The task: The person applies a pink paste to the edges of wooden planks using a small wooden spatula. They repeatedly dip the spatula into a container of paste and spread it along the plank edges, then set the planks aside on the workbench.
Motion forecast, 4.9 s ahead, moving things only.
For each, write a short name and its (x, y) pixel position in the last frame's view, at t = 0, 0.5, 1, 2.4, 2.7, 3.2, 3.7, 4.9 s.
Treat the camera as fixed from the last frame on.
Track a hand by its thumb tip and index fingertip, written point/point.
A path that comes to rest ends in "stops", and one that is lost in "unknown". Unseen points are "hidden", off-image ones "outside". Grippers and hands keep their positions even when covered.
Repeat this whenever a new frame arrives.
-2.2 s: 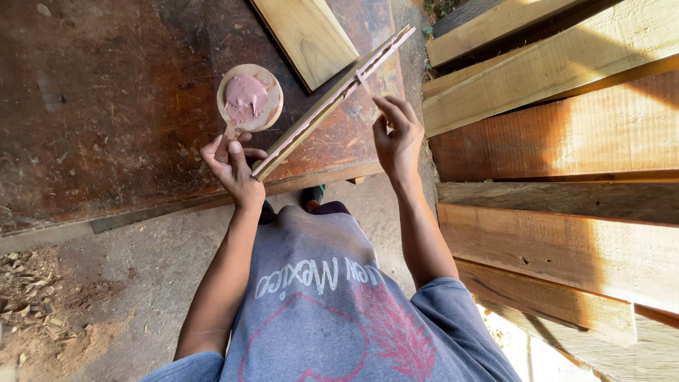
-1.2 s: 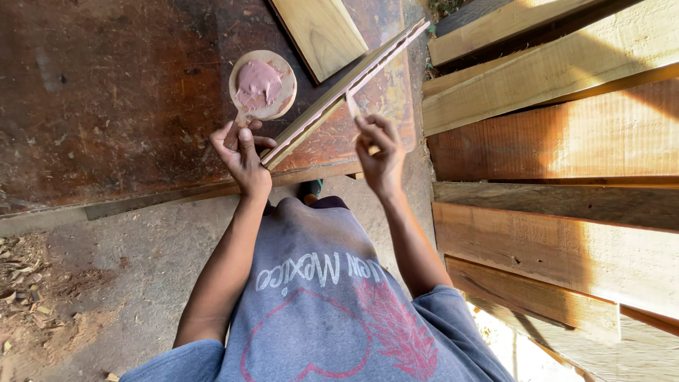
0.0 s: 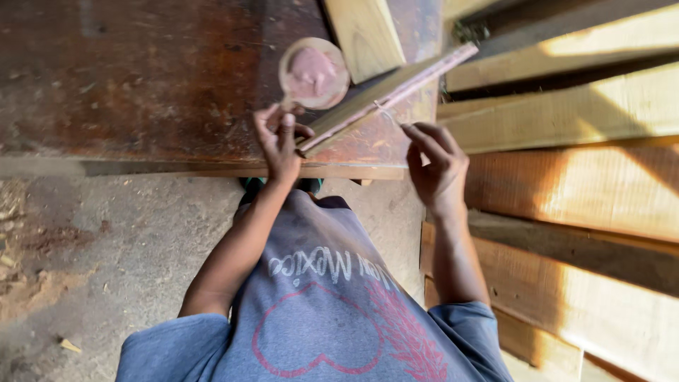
wide wooden plank with a dark knot: (382, 98) (364, 107) (381, 102) (400, 99) (398, 98) (398, 97) (401, 97) (371, 108)
round wooden paddle with pink paste: (313, 75) (320, 78) (321, 77) (328, 78) (327, 78) (327, 75) (330, 77) (334, 75)
small spreading knife with a dark handle: (398, 124) (342, 92) (405, 119) (391, 144) (380, 157) (379, 148) (377, 153) hidden
left hand: (287, 115)/(280, 106) (291, 119)/(285, 110) (292, 118)/(286, 108) (300, 116)/(293, 106) (298, 116)/(291, 106) (299, 117)/(293, 109) (301, 116)/(295, 106) (304, 117)/(298, 106)
right hand: (413, 144)/(405, 126) (368, 98)/(346, 91) (414, 135)/(407, 118) (404, 157)/(401, 141) (384, 169)/(381, 153) (380, 173)/(379, 155) (384, 173)/(381, 154) (372, 109)/(355, 101)

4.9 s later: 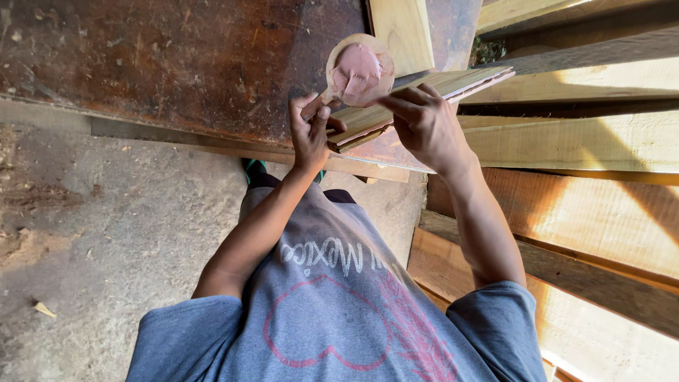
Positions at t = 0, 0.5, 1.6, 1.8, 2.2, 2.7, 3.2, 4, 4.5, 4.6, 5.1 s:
wide wooden plank with a dark knot: (390, 110) (443, 107) (442, 108) (441, 109) (441, 108) (439, 106) (438, 108) (440, 109) (447, 110) (452, 112) (471, 131)
round wooden paddle with pink paste: (359, 72) (400, 75) (400, 86) (397, 85) (396, 84) (393, 83) (391, 85) (396, 88) (399, 83) (404, 83) (402, 97)
small spreading knife with a dark handle: hidden (405, 144) (391, 157) (379, 166) (380, 160) (386, 153) (387, 159) (362, 170) (444, 178) (474, 161) (485, 135)
left hand: (323, 110)/(318, 98) (322, 107)/(318, 95) (325, 106)/(320, 94) (325, 106)/(319, 94) (327, 105)/(320, 95) (324, 105)/(319, 93) (325, 106)/(319, 94) (329, 105)/(323, 93) (320, 107)/(314, 94) (316, 107)/(309, 95) (288, 114)/(283, 108)
right hand: (395, 111)/(380, 100) (399, 171)/(402, 155) (397, 176)/(396, 160) (378, 178)/(377, 165) (387, 178)/(384, 162) (392, 176)/(388, 158) (381, 185)/(380, 167) (366, 190)/(363, 171) (446, 178)/(452, 170) (475, 166)/(481, 157) (470, 123)/(476, 111)

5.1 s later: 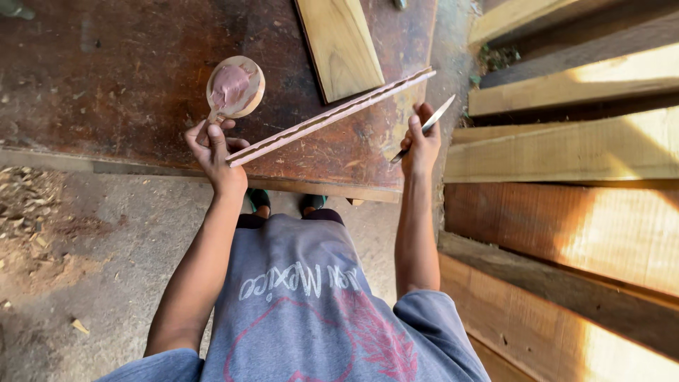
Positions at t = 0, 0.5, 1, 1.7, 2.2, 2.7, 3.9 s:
wide wooden plank with a dark knot: (333, 117) (322, 135) (326, 159) (283, 211) (215, 171) (190, 111) (226, 142)
round wooden paddle with pink paste: (234, 89) (213, 91) (225, 49) (78, 66) (6, 107) stops
small spreading knife with a dark handle: (426, 126) (428, 103) (424, 200) (344, 289) (271, 255) (310, 227) (280, 179)
left hand: (210, 125)/(209, 121) (190, 121)/(190, 119) (218, 79)/(217, 82) (142, 92)/(138, 87) (169, 173)/(161, 169) (204, 166)/(217, 176) outside
right hand: (415, 117)/(424, 104) (406, 102)/(409, 99) (411, 194)/(412, 190) (344, 271)/(341, 266) (273, 236)/(270, 239) (318, 225)/(318, 223) (70, 163)/(77, 150)

